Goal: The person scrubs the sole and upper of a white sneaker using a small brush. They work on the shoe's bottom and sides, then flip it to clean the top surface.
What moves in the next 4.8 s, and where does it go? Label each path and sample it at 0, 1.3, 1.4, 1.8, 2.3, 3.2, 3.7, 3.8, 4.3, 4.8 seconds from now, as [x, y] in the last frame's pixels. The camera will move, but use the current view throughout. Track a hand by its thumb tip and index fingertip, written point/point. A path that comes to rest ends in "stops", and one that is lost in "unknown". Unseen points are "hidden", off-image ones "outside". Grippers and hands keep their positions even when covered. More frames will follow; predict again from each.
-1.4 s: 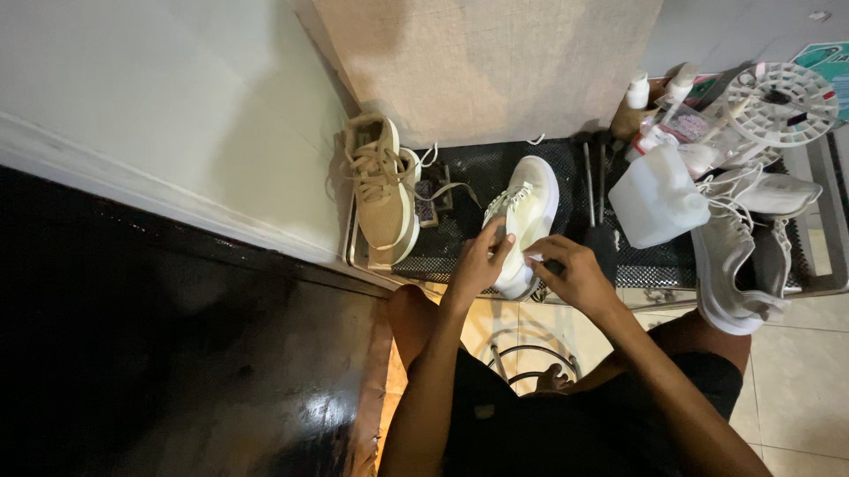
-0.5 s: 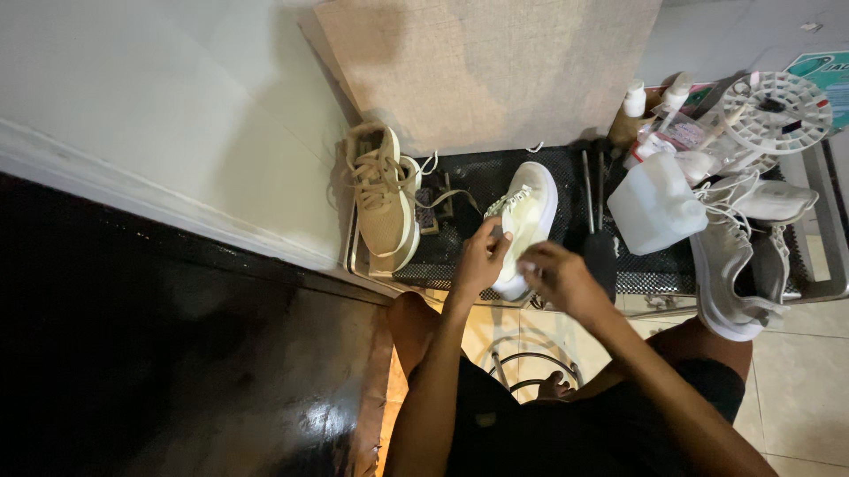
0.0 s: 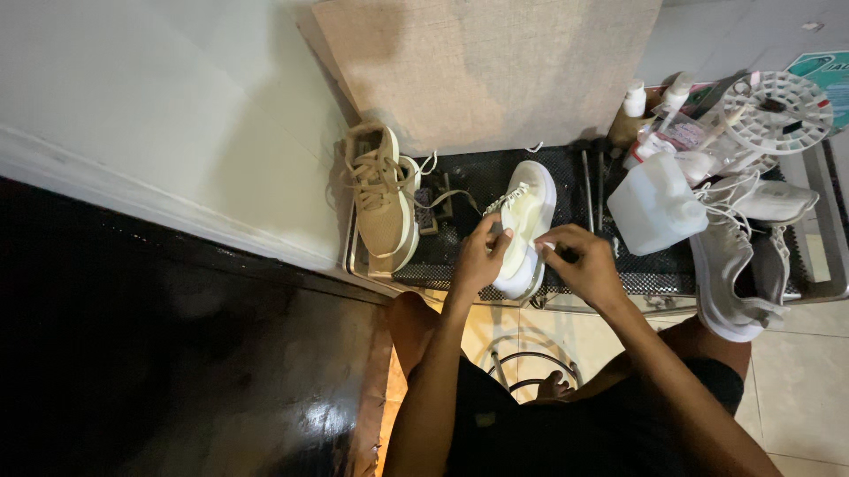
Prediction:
white sneaker with yellowish upper: [524, 228] [529, 221] [532, 221] stops
small white cleaning pad: [547, 246] [538, 250] [551, 243] [564, 237] [578, 219] [561, 265] [562, 269] [565, 265] [558, 262] [556, 267]
left hand: [508, 232]/[504, 219] [519, 232]/[510, 213] [521, 242]/[513, 215] [514, 231]/[521, 216] [540, 268]/[538, 255] [533, 252]/[539, 245] [531, 252]/[537, 247] stops
right hand: [539, 251]/[536, 245] [530, 254]/[528, 247] [540, 244]/[538, 240] [552, 237]/[549, 229] [574, 216]/[572, 213] [563, 270]/[556, 259] [557, 273]/[550, 267] [559, 267]/[554, 261] [555, 267]/[549, 260] [550, 272]/[548, 268]

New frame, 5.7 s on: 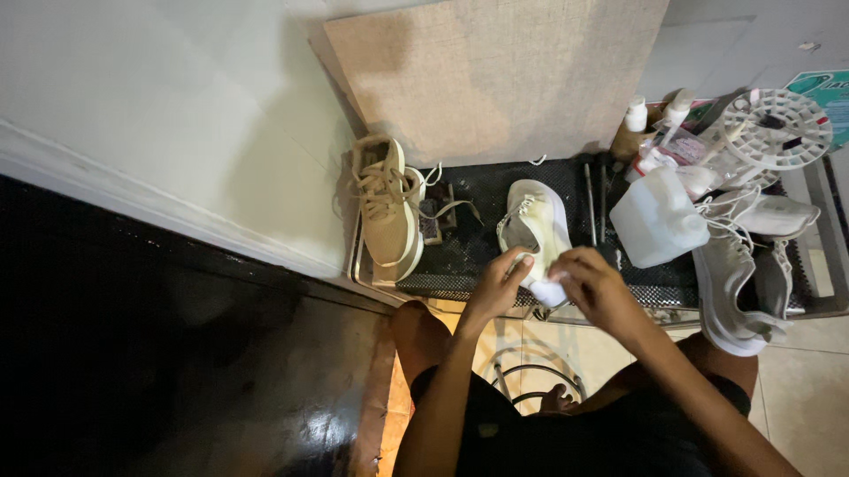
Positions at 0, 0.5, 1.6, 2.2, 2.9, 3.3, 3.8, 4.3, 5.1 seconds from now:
white sneaker with yellowish upper: [536, 237] [533, 259] [534, 238] [528, 239] stops
small white cleaning pad: [557, 274] [564, 261] [580, 240] [549, 235] [550, 239] [545, 242] [560, 230] [549, 240] [543, 241]
left hand: [528, 260]/[537, 259] [519, 226]/[532, 248] [529, 260]/[538, 205] [533, 262]/[543, 207] stops
right hand: [558, 280]/[551, 275] [551, 266]/[548, 262] [567, 235]/[569, 236] [547, 237]/[545, 231] [549, 240]/[542, 233] [545, 244]/[540, 240] [557, 230]/[551, 224] [549, 241]/[540, 235] [544, 244]/[537, 237]

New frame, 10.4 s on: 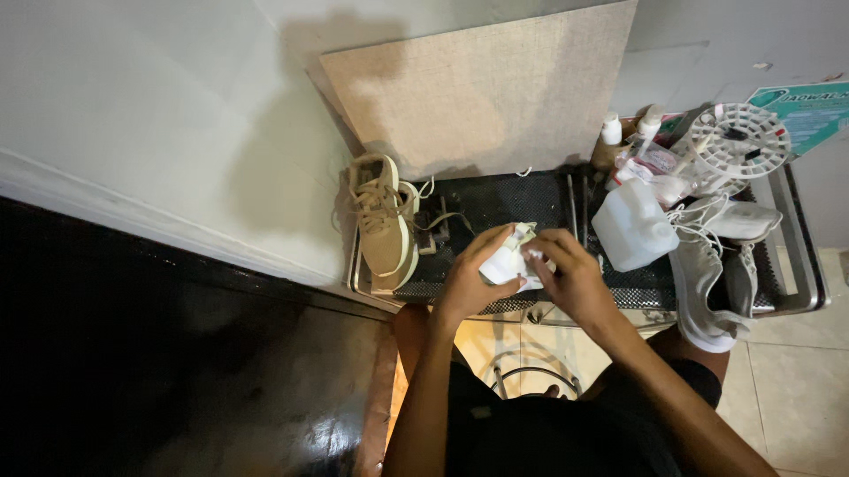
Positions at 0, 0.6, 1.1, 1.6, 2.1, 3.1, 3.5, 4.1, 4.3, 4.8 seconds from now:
white sneaker with yellowish upper: [509, 258] [503, 250] [499, 249] [505, 252] [509, 251] [529, 245] [531, 244] stops
small white cleaning pad: [533, 254] [524, 266] [521, 264] [538, 259] [557, 252] [580, 225] [579, 227] [529, 272] [527, 274] [525, 279]
left hand: [521, 283]/[514, 229] [517, 275]/[504, 220] [513, 275]/[499, 221] [515, 275]/[499, 221] [499, 268]/[477, 222] [509, 281]/[495, 262] [516, 265]/[507, 257] [504, 254]/[504, 263] stops
right hand: [530, 254]/[524, 250] [522, 269]/[515, 261] [520, 264]/[513, 258] [537, 261]/[531, 254] [547, 251]/[547, 251] [569, 220]/[566, 220] [568, 223]/[565, 223] [526, 279]/[520, 272] [525, 280]/[517, 269] [527, 285]/[521, 276]

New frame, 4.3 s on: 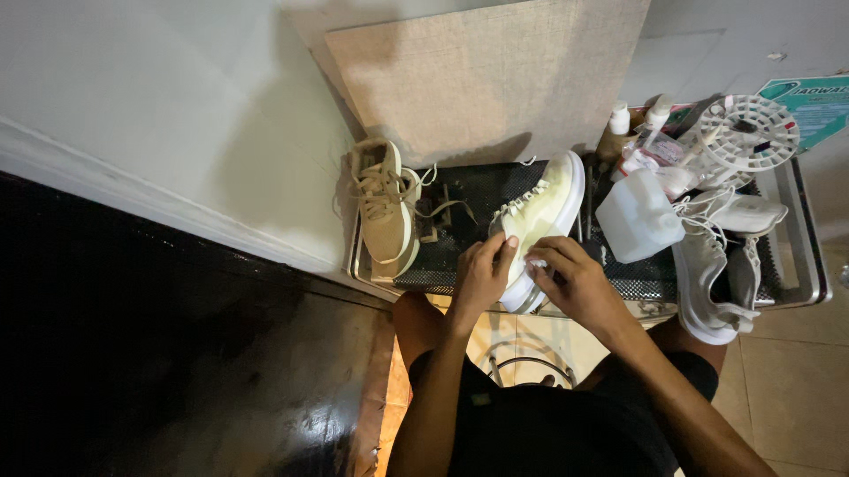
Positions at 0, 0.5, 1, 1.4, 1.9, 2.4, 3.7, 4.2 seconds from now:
small white cleaning pad: [535, 262] [533, 267] [530, 271] [528, 271] [528, 274] [552, 256] [526, 271] [524, 271]
right hand: [532, 268]/[525, 258] [534, 274]/[528, 264] [529, 279]/[523, 270] [530, 281]/[522, 271] [528, 283]/[521, 272] [543, 259]/[539, 255] [528, 281]/[522, 273] [526, 283]/[522, 275]

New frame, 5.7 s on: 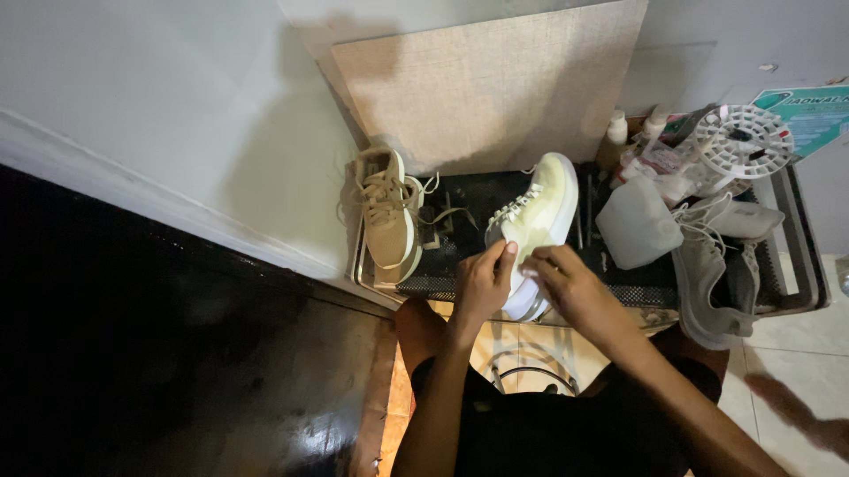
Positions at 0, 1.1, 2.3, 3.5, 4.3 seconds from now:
white sneaker with yellowish upper: [539, 227] [536, 231] [544, 211] [534, 226] [514, 258]
small white cleaning pad: [528, 270] [527, 269] [532, 273] [584, 232] [561, 249]
left hand: [513, 246]/[509, 264] [516, 248]/[508, 267] [515, 248]/[509, 261] [524, 261]/[511, 263] [512, 229]/[515, 232]
right hand: [533, 276]/[529, 272] [533, 273]/[525, 268] [533, 277]/[525, 269] [577, 235]/[569, 236] [556, 256]/[549, 254]

